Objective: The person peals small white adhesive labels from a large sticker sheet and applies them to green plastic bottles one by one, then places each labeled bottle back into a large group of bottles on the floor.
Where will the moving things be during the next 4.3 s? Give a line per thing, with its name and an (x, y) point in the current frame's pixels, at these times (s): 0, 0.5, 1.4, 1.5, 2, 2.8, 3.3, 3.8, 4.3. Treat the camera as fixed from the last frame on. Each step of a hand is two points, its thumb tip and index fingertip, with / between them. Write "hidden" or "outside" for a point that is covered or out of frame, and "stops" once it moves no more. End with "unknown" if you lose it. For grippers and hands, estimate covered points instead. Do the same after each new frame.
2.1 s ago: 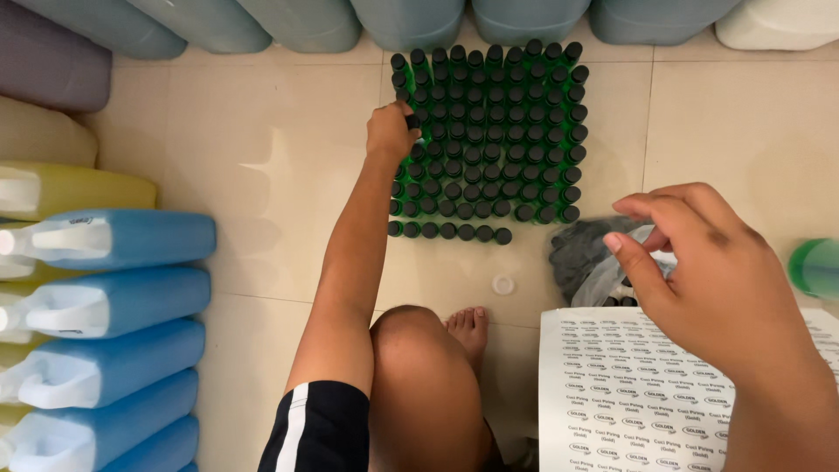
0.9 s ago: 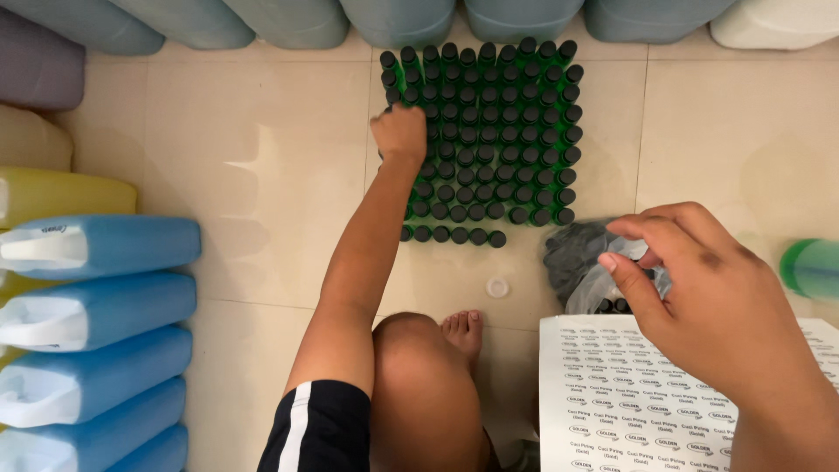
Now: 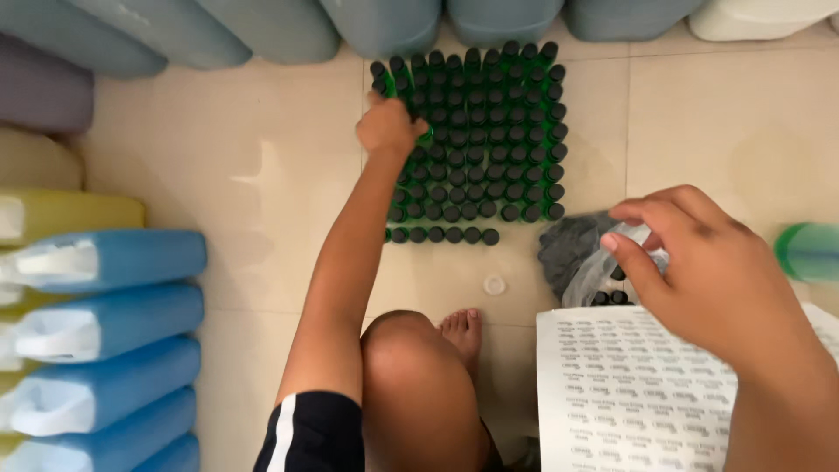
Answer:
white sticker sheet: (653, 397) (653, 397) (652, 379) (658, 374) (665, 354) (675, 379) (732, 351) (733, 361) (700, 360)
green bottle with black cap: (422, 131) (533, 124) (562, 255) (565, 265) (602, 217) (606, 217) (659, 212) (672, 238) (639, 226)
left hand: (423, 121)/(402, 123) (509, 100)/(503, 105) (645, 234)/(619, 264) (661, 234)/(654, 248) (657, 239)/(680, 205) (679, 225)/(685, 201) (741, 238)/(744, 215) (699, 262)/(706, 255) (680, 254)/(672, 242)
right hand: (620, 243)/(621, 219) (680, 254)/(684, 237) (784, 303)/(758, 276) (801, 299)/(771, 261) (817, 300)/(779, 232) (791, 278)/(767, 254) (835, 235)/(792, 225) (779, 245)/(725, 239) (704, 232)/(697, 222)

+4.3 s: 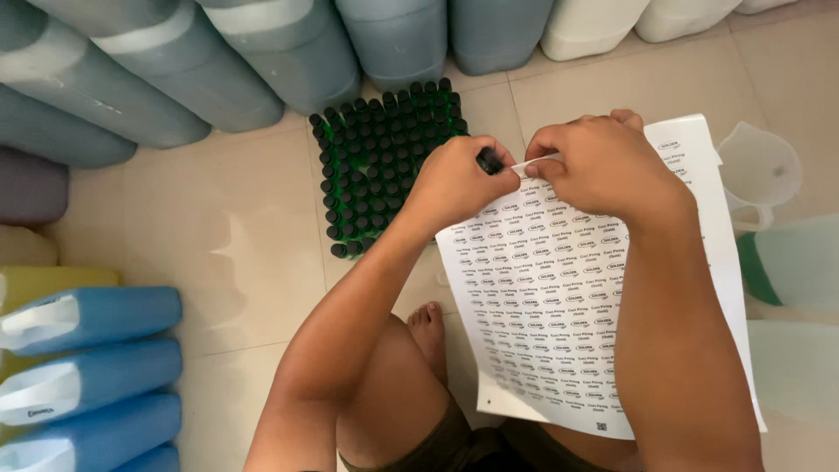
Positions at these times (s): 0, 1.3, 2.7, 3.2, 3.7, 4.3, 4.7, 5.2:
white sticker sheet: (593, 282) (591, 277) (591, 281) (592, 278) (590, 333) stops
green bottle with black cap: (485, 165) (473, 183) (468, 189) (464, 187) (459, 135) (493, 108) (499, 107) (514, 120)
small white label: (531, 181) (537, 185) (534, 187) (529, 187) (534, 138) (537, 121) (526, 136) (526, 138)
left hand: (513, 176)/(511, 172) (522, 173)/(520, 180) (515, 166)/(508, 182) (512, 167)/(502, 183) (456, 100)/(472, 105) (486, 116)/(494, 79) (487, 115)/(504, 95) (496, 123)/(521, 105)
right hand: (537, 166)/(537, 164) (540, 165)/(536, 170) (532, 180)/(519, 178) (532, 178)/(525, 180) (555, 123)/(551, 122) (555, 111)/(545, 103) (542, 124)/(542, 94) (534, 129)/(536, 94)

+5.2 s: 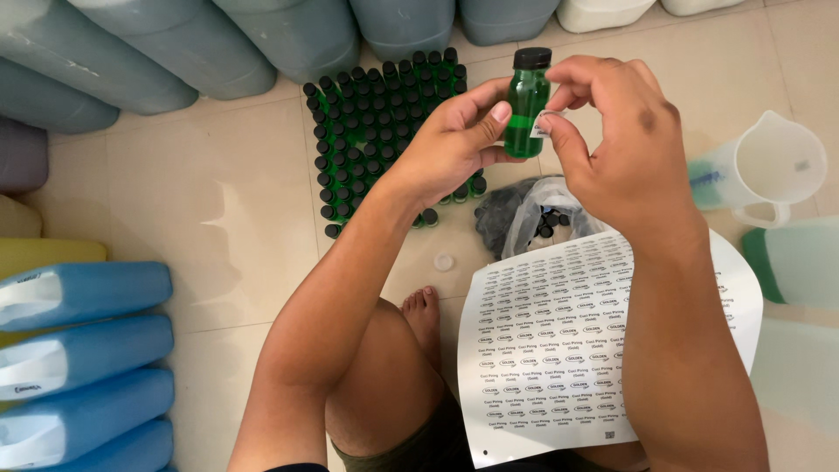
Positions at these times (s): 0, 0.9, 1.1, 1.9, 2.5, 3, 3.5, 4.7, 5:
green bottle with black cap: (527, 104) (519, 92) (520, 92) (516, 89) (523, 84) (525, 85) (524, 87) (523, 82) (534, 77)
small white label: (540, 126) (533, 114) (533, 113) (531, 117) (531, 113) (531, 116) (531, 117) (527, 109) (535, 108)
left hand: (507, 107)/(536, 86) (514, 109)/(528, 73) (516, 108)/(524, 71) (503, 111)/(512, 66) (515, 120)/(513, 62) (514, 120)/(517, 65) (516, 115)/(522, 67) (520, 128)/(519, 63) (533, 111)/(528, 55)
right hand: (550, 116)/(555, 76) (553, 117)/(551, 121) (551, 117)/(552, 122) (551, 116)/(550, 117) (549, 113)/(549, 113) (550, 114)/(549, 119) (549, 116)/(549, 121) (529, 112)/(559, 89) (537, 95)/(548, 73)

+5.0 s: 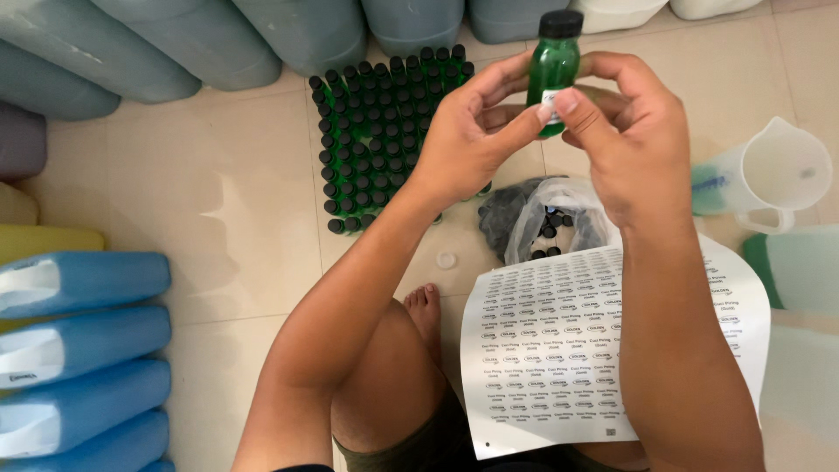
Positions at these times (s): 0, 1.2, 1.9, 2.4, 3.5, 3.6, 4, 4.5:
green bottle with black cap: (553, 75) (390, 86) (353, 120) (354, 143) hidden hidden hidden hidden
green bottle with black cap: hidden hidden hidden hidden hidden hidden (365, 124) (410, 89)
small white label: (552, 106) (396, 102) hidden hidden hidden hidden hidden hidden
left hand: (551, 109)/(546, 52) (402, 75)/(383, 57) (357, 111)/(340, 106) (364, 137)/(350, 129) (368, 133)/(377, 134) (368, 133)/(374, 134) (364, 134)/(365, 123) (412, 78)/(401, 67)
right hand: (556, 93)/(568, 71) (549, 127)/(547, 112) (515, 148)/(520, 139) (514, 156)/(518, 151) (526, 164)/(531, 156) (530, 163)/(534, 155) (543, 152)/(547, 145) (539, 162)/(540, 155)

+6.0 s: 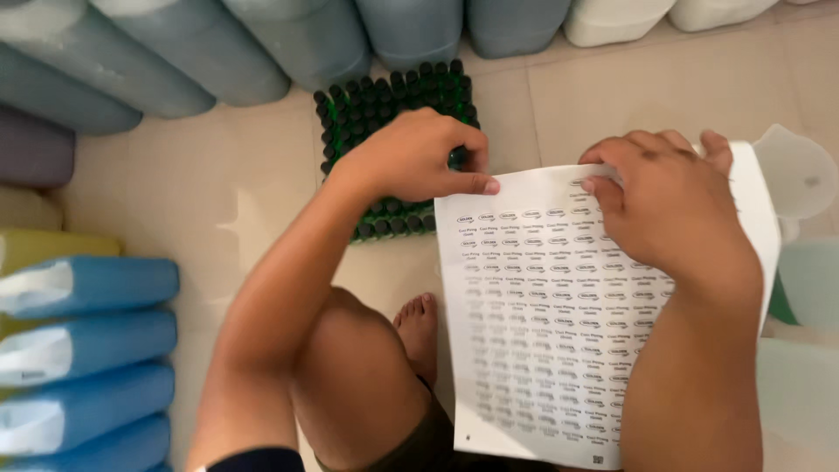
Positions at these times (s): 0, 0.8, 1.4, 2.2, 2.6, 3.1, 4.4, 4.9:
white sticker sheet: (590, 308) (577, 296) (581, 301) (581, 302) (581, 302) (577, 302) (559, 343) (559, 343)
green bottle with black cap: (458, 160) (470, 183) (475, 183) (479, 186) (481, 186) (478, 184) (480, 162) (501, 119)
small white label: hidden (544, 181) (551, 185) (556, 188) (555, 187) (558, 189) (567, 162) (554, 137)
left hand: (495, 189)/(471, 179) (531, 174)/(523, 182) (548, 165)/(529, 181) (545, 175)/(538, 181) (540, 180)/(537, 181) (549, 176)/(537, 185) (490, 94)/(495, 115) (485, 93)/(486, 69)
right hand: (596, 180)/(591, 171) (556, 154)/(549, 164) (559, 158)/(550, 165) (563, 161)/(556, 168) (562, 162)/(556, 167) (562, 164)/(558, 169) (582, 155)/(582, 157) (572, 122)/(576, 117)

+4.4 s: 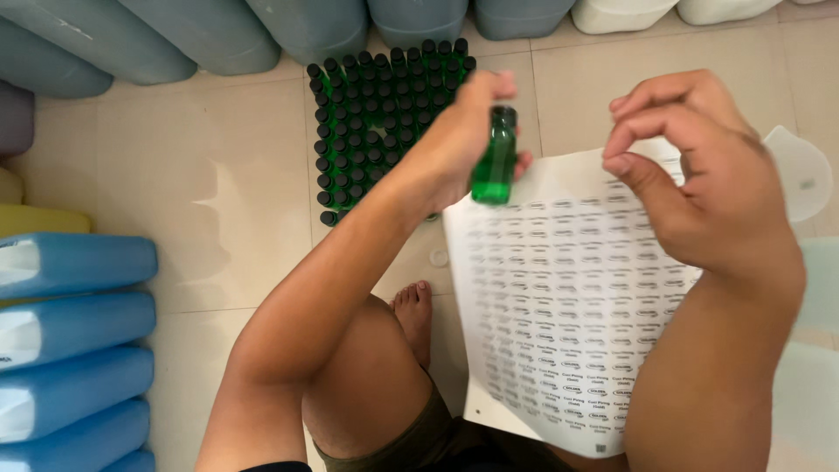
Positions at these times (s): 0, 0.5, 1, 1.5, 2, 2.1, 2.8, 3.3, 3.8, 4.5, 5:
green bottle with black cap: (496, 156) (525, 113) (545, 119) (559, 118) (561, 121) (560, 120) (565, 126) (557, 105) (539, 94) (548, 103) (550, 99)
small white label: (594, 163) (585, 136) (582, 152) (583, 153) (578, 162) (575, 166) (569, 154) (573, 125) (566, 130) (557, 134) (558, 133)
left hand: (513, 85)/(512, 106) (514, 85)/(509, 58) (548, 148)/(555, 71) (548, 133)/(560, 84) (545, 140)/(558, 84) (546, 142)/(557, 85) (551, 147)/(562, 92) (542, 130)/(546, 72) (527, 115)/(531, 61) (536, 123)/(543, 70) (537, 122)/(542, 67)
right hand: (610, 156)/(610, 157) (606, 121)/(611, 116) (606, 138)/(612, 138) (606, 141)/(610, 140) (599, 149)/(602, 145) (597, 153)/(597, 148) (572, 141)/(587, 133) (591, 125)/(596, 119) (587, 126)/(588, 128) (573, 134)/(577, 137) (574, 133)/(577, 135)

